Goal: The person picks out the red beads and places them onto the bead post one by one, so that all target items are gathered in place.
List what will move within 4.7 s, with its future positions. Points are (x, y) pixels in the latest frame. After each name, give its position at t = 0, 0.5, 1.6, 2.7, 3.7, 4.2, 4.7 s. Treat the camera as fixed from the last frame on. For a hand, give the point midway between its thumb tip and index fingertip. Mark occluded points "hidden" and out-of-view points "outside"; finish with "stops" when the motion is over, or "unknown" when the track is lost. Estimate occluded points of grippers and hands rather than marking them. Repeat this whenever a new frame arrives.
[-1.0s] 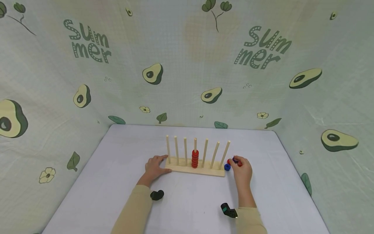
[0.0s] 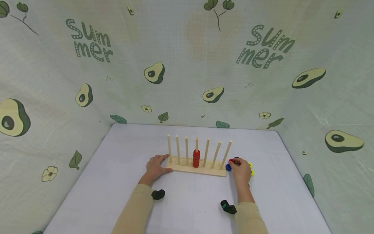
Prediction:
red bead: (232, 161) (232, 160) (233, 161) (239, 159) (241, 154) (235, 151) (222, 147)
right hand: (235, 162) (234, 162) (235, 162) (241, 158) (243, 151) (235, 149) (221, 145)

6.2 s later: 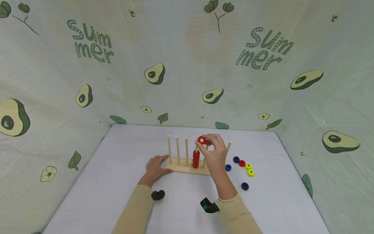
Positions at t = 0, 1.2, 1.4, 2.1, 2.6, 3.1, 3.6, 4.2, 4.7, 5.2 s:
red bead: (202, 140) (198, 139) (197, 139) (197, 139) (197, 139) (197, 139) (197, 139) (196, 150) stops
right hand: (200, 141) (196, 139) (196, 139) (196, 140) (196, 139) (196, 139) (195, 140) (195, 139) (198, 137) (211, 139)

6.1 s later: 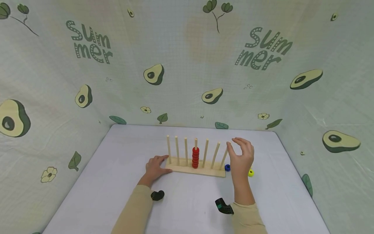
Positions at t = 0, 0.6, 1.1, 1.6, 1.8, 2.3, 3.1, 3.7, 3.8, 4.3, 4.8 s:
right hand: (232, 143) (241, 148) (244, 151) (245, 155) (246, 157) (245, 161) (244, 163) stops

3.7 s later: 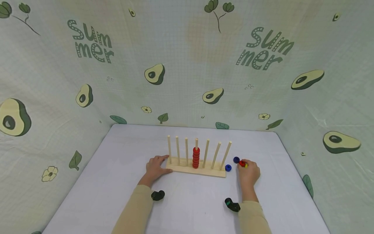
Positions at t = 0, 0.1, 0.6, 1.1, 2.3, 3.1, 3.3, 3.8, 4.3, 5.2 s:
red bead: (243, 163) (242, 163) (242, 163) (242, 163) (242, 161) (243, 156) (244, 154) (241, 149) (235, 147) (221, 144)
right hand: (244, 164) (244, 165) (245, 165) (244, 165) (244, 161) (245, 155) (246, 153) (242, 148) (236, 147) (222, 144)

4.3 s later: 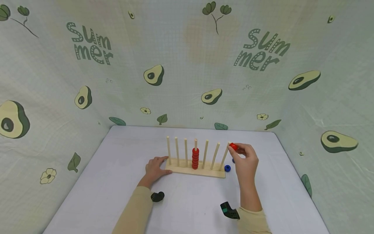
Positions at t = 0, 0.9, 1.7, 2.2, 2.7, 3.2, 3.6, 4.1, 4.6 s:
red bead: (233, 147) (220, 144) (208, 141) (203, 138) (198, 139) stops
right hand: (234, 147) (220, 144) (208, 141) (203, 139) (198, 140) (196, 140) stops

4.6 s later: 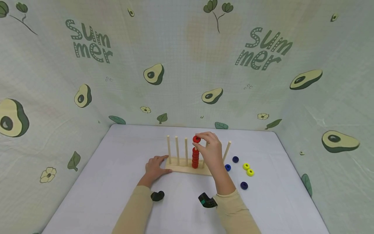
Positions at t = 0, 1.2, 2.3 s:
red bead: (196, 139) (196, 140) (196, 148)

